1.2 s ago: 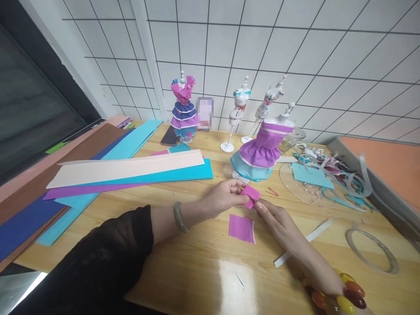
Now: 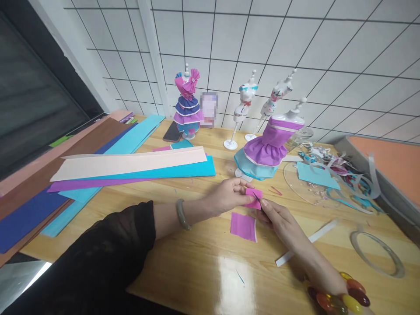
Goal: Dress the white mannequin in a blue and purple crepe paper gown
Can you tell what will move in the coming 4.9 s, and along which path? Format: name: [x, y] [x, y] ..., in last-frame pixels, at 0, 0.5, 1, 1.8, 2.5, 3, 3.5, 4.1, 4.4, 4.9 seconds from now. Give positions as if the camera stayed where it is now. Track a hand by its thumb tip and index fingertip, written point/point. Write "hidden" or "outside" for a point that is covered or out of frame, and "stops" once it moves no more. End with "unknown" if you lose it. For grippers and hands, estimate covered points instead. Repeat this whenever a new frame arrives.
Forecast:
small purple crepe paper piece: [253, 198] [254, 198] [254, 198] [256, 200] [256, 202] stops
left hand: [261, 200]/[254, 190] [260, 198]/[253, 189] [262, 206]/[255, 193] [265, 207]/[258, 195] [261, 205]/[257, 197] [260, 206]/[256, 195] [260, 205]/[255, 195] [259, 204]/[255, 197] stops
right hand: [259, 199]/[266, 217] [261, 199]/[268, 219] [261, 198]/[268, 219] [262, 199]/[268, 219] [259, 199]/[266, 217] [261, 199]/[266, 218] [262, 199]/[269, 219] [265, 200]/[272, 220] stops

